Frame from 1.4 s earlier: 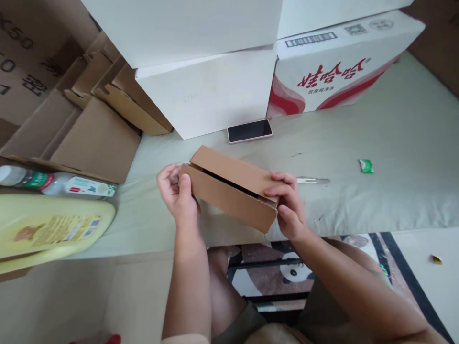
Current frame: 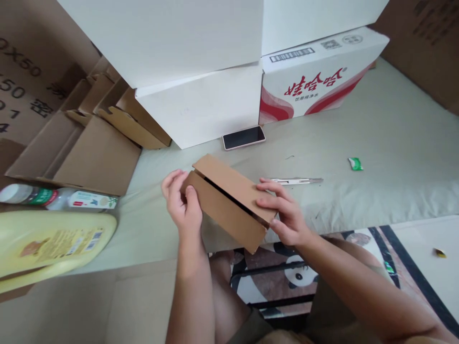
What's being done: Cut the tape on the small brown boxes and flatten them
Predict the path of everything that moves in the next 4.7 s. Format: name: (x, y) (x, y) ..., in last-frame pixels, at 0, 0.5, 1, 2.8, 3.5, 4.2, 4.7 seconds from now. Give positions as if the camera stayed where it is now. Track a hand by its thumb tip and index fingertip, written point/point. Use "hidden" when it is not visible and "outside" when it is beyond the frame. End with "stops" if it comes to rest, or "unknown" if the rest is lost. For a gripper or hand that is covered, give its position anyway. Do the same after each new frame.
small brown cardboard box: (228, 202) (231, 196) (233, 198) (246, 183) (236, 192) stops
left hand: (192, 186)/(190, 173) (195, 186)/(203, 176) (197, 188)/(204, 174) (234, 195)/(232, 195) (209, 189)/(214, 173) stops
right hand: (272, 220)/(256, 205) (282, 191)/(269, 179) (270, 211)/(261, 195) (277, 196)/(259, 181) (268, 189)/(258, 181) (261, 190)/(257, 189) (266, 193)/(266, 181)

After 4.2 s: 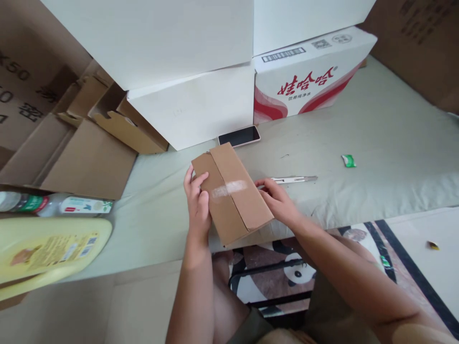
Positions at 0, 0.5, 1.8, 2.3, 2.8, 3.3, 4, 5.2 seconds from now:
small brown cardboard box: (230, 193) (230, 192) (239, 187) stops
white utility knife: (290, 180) (290, 180) (276, 229) (275, 226) (284, 215) (284, 214) (287, 215) (294, 216)
left hand: (204, 191)/(208, 176) (202, 191)/(208, 176) (216, 193)/(219, 178) stops
right hand: (257, 190)/(252, 189) (262, 192)/(261, 181) (251, 239)/(248, 233) (253, 222)/(252, 229) (260, 211)/(262, 216) (268, 205)/(268, 216) (266, 206)/(270, 218) (267, 209)/(277, 220)

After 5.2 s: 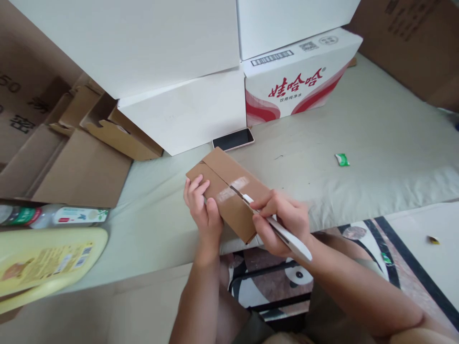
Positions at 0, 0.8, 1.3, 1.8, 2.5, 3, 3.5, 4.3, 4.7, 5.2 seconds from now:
small brown cardboard box: (229, 192) (230, 193) (231, 194) (228, 197) (218, 200) (229, 189) stops
white utility knife: hidden (294, 221) (300, 192) (269, 178) (266, 169) stops
left hand: (208, 198)/(212, 184) (209, 198)/(212, 184) (207, 198)/(209, 184) (200, 202)/(203, 186) (185, 203)/(188, 189) (194, 191)/(196, 184) (197, 189)/(197, 192) stops
right hand: (258, 214)/(266, 225) (280, 209)/(285, 224) (307, 185)/(298, 191) (263, 193)/(257, 182) (253, 192)/(244, 193) (258, 190)/(254, 192) (264, 186)/(261, 181) stops

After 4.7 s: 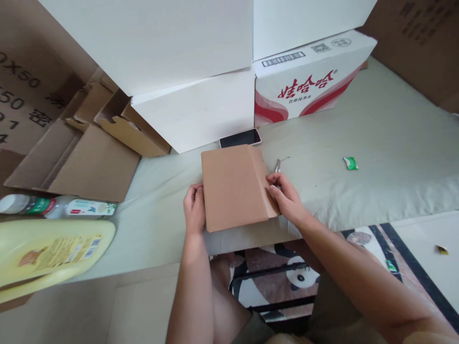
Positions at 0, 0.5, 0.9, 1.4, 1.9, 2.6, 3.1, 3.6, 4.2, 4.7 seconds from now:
small brown cardboard box: (238, 187) (238, 187) (238, 188) (233, 186) (237, 186) (247, 168) (254, 164) (253, 174) (259, 212) (235, 187)
white utility knife: (278, 167) (278, 167) (278, 167) (278, 167) (278, 167) hidden hidden hidden hidden (276, 178)
left hand: (203, 186)/(206, 190) (204, 186)/(206, 190) (204, 185)/(206, 190) (203, 185)/(204, 192) (203, 185)/(205, 191) (208, 185)/(216, 182) (222, 201)/(219, 176) (205, 192)/(205, 175) (208, 197)/(220, 189) unknown
right hand: (269, 187)/(267, 182) (268, 187)/(266, 182) (268, 187)/(267, 182) (272, 200)/(258, 179) (262, 221)/(256, 178) (281, 179)/(276, 176) (293, 170)/(292, 172) (291, 175)/(294, 175) (327, 170)/(314, 182) (275, 182)/(273, 178)

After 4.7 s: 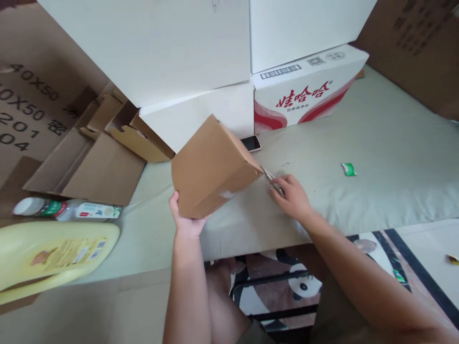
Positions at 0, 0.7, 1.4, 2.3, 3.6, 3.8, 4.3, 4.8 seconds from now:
small brown cardboard box: (234, 192) (211, 166) (213, 162) (215, 160) (216, 163) (224, 164) (232, 166) (232, 168)
white utility knife: (275, 183) (249, 200) (244, 196) (247, 195) (269, 194) (265, 192) stops
right hand: (274, 187)/(272, 182) (244, 206)/(244, 199) (242, 200)/(239, 202) (246, 196)/(244, 198) (263, 188)/(260, 174) (262, 187)/(263, 175) (269, 182)/(273, 167) (268, 183)/(272, 169)

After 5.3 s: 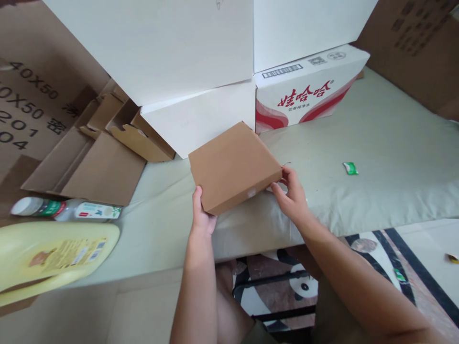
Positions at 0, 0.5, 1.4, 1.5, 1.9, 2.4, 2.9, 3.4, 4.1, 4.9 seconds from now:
small brown cardboard box: (235, 167) (235, 168) (235, 168) (235, 168) (238, 169) (241, 166) (234, 171) (218, 167) (214, 162) (230, 158)
white utility knife: (270, 189) (270, 189) (270, 189) (270, 189) (270, 189) (270, 189) (270, 189) (270, 189) (259, 191) (265, 209)
left hand: (197, 184)/(210, 183) (198, 184)/(210, 183) (199, 185)/(210, 183) (197, 185)/(210, 183) (197, 187)/(208, 183) (218, 198)/(210, 181) (186, 188)/(201, 184) (181, 190)/(193, 183) (182, 189)/(195, 182) (200, 186)/(208, 179)
right hand: (271, 183)/(275, 170) (272, 185)/(274, 171) (272, 186)/(274, 173) (272, 186)/(274, 172) (271, 188)/(271, 166) (275, 187)/(271, 165) (271, 191)/(269, 168) (272, 190)/(267, 179) (260, 192)/(256, 198) (256, 190)/(247, 198)

